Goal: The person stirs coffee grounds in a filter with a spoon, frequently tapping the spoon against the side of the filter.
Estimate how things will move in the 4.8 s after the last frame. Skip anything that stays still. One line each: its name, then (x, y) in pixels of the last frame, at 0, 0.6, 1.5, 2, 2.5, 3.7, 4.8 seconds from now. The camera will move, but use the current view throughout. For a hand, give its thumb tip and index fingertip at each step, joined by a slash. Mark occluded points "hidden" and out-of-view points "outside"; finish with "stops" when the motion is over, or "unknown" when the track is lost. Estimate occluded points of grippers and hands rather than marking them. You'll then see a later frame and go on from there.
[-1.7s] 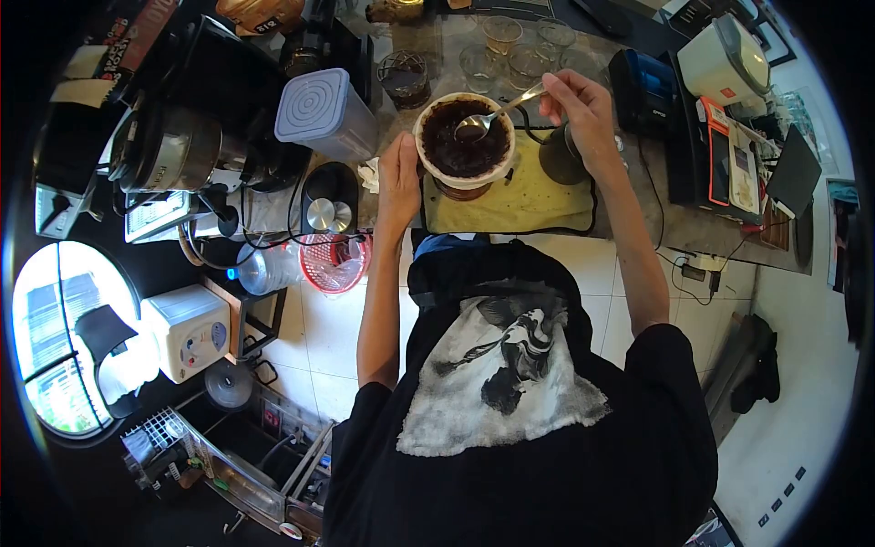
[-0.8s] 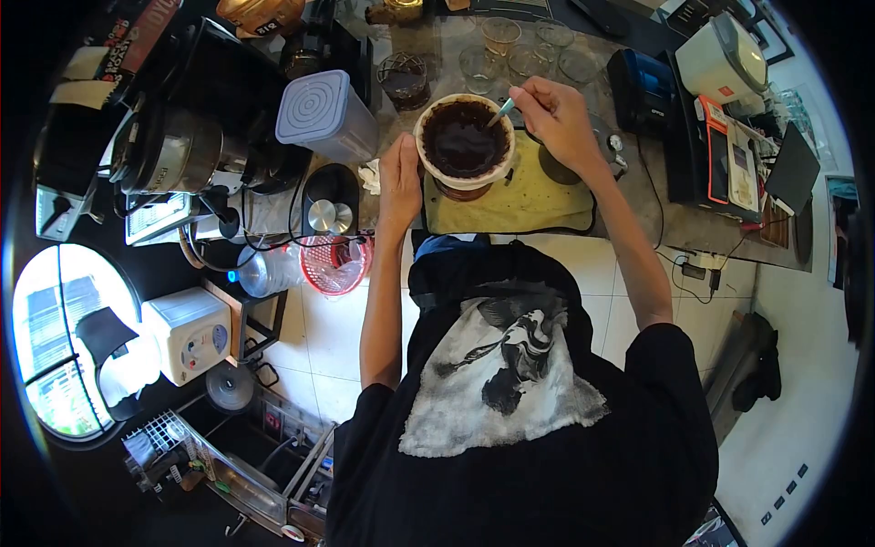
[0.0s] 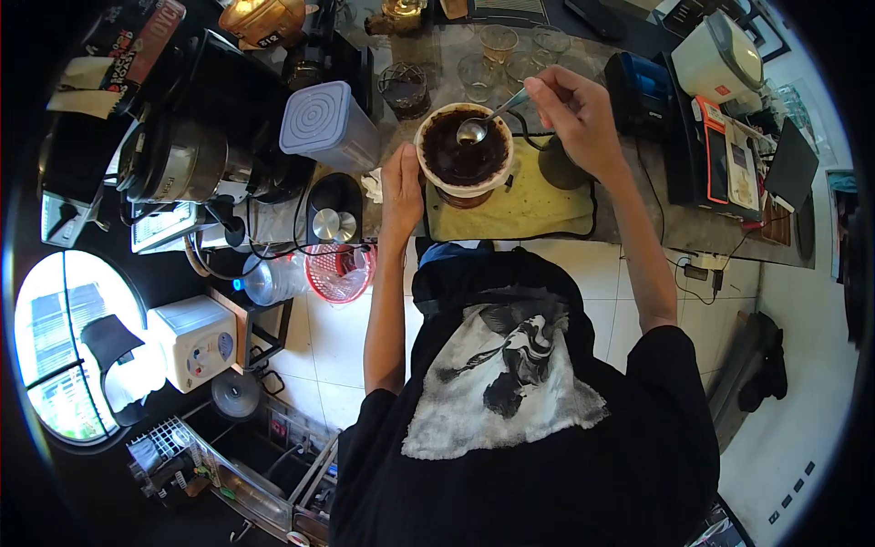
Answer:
metal spoon: (498, 112) (492, 125) (492, 110) (495, 132) (500, 108) (502, 121) (474, 129)
right hand: (528, 85)/(531, 101) (503, 108)/(514, 117) (516, 94)/(524, 104) (524, 100)/(525, 118) (531, 84)/(533, 101) (517, 103)/(529, 113) (485, 116)/(496, 116)

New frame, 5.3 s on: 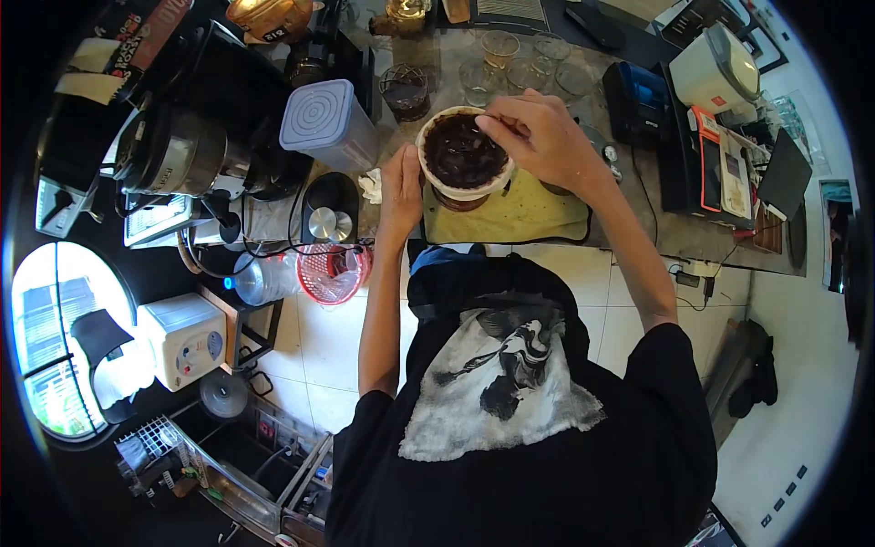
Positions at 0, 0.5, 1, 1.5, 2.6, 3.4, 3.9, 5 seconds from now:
metal spoon: (480, 137) (478, 133) (478, 132) (475, 127) (500, 116) (498, 127) (504, 140) (485, 133)
right hand: (482, 125)/(493, 124) (480, 127)/(491, 125) (477, 125)/(488, 122) (480, 118)/(487, 113) (521, 92)/(527, 108) (534, 97)/(536, 119) (518, 117)/(524, 128) (487, 131)/(502, 127)

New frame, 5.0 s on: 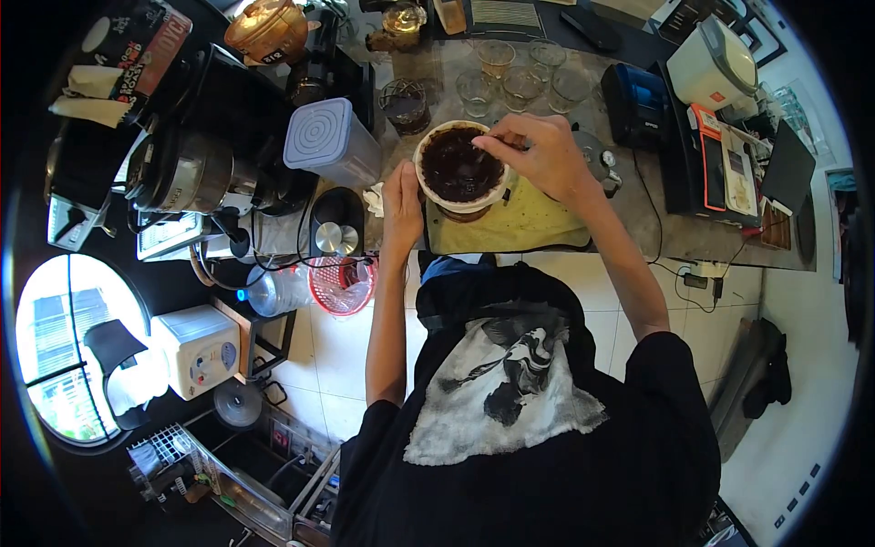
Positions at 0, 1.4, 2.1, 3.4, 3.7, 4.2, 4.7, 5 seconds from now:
metal spoon: (479, 146) (485, 153) (482, 153) (468, 168) (503, 167) (508, 161) (462, 156) (460, 151)
left hand: (407, 162)/(423, 181) (410, 163)/(423, 185) (417, 154)/(422, 175) (420, 146)/(423, 169) stops
right hand: (480, 145)/(496, 139) (491, 135)/(509, 141) (496, 138)/(511, 150) (477, 156)/(493, 161) (517, 164)/(524, 158) (551, 161)/(550, 153) (466, 149)/(475, 141) (466, 145)/(484, 144)

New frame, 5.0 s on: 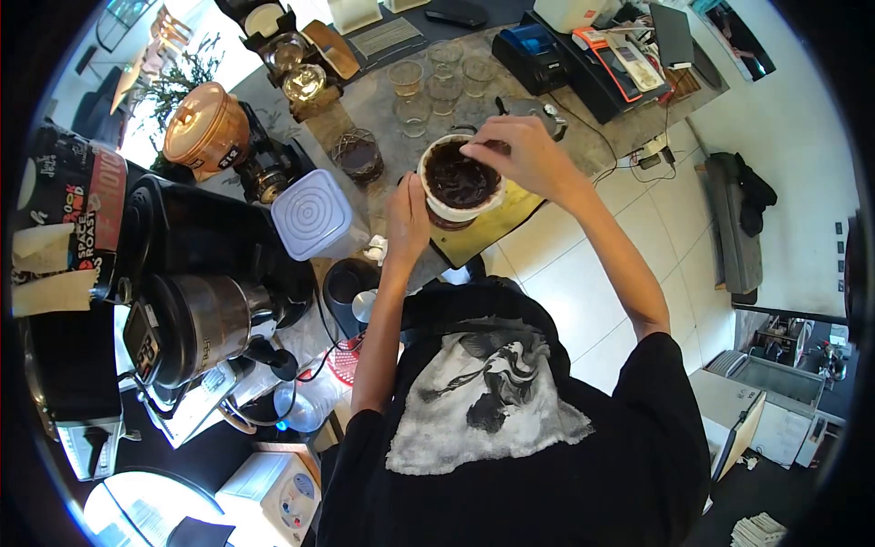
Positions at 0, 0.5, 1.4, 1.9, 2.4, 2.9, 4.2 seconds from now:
left hand: (416, 177)/(424, 189) (414, 178)/(422, 189) (406, 186)/(418, 199) stops
right hand: (471, 151)/(480, 144) (466, 161)/(480, 153) (465, 148)/(478, 138) (465, 150)/(472, 138) (458, 145)/(468, 134) stops

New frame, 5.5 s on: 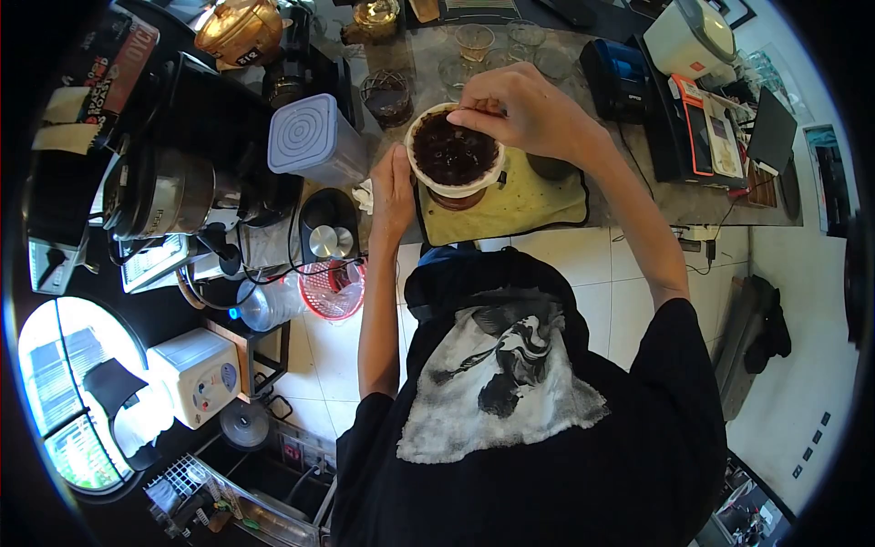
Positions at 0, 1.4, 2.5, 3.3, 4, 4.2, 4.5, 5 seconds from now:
metal spoon: (457, 130) (456, 124) (455, 123) (456, 126) (456, 131) (456, 132) (460, 129) (479, 127)

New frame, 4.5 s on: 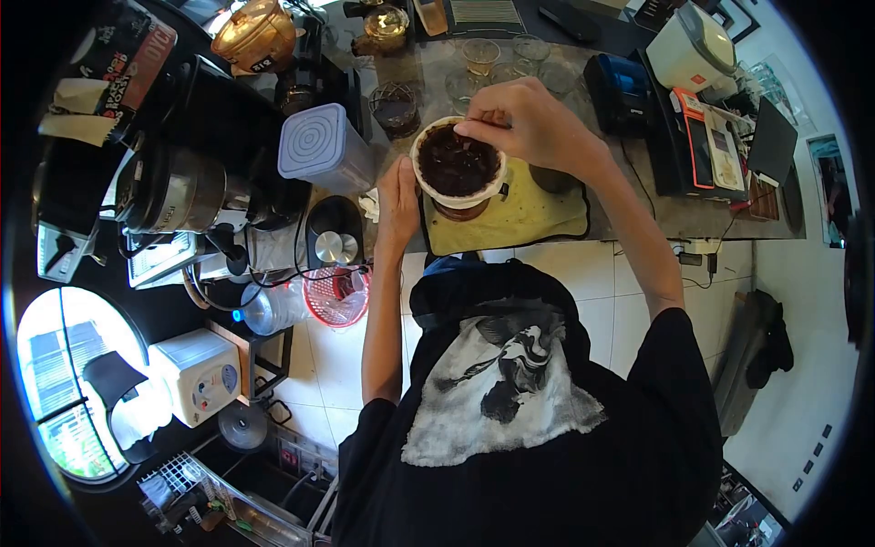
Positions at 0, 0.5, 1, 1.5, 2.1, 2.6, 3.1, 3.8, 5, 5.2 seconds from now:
metal spoon: (462, 141) (481, 139) (488, 134) (484, 143) (476, 142) (467, 149) (475, 145) (481, 150) (465, 150) (461, 146)
right hand: (461, 132)/(477, 125) (483, 120)/(502, 127) (515, 100)/(520, 121) (487, 125)/(505, 127) (470, 137)/(492, 136) (468, 138)/(488, 134) (471, 140)/(488, 134) (472, 139)/(490, 134) (464, 145)/(480, 139) (464, 139)/(480, 134)

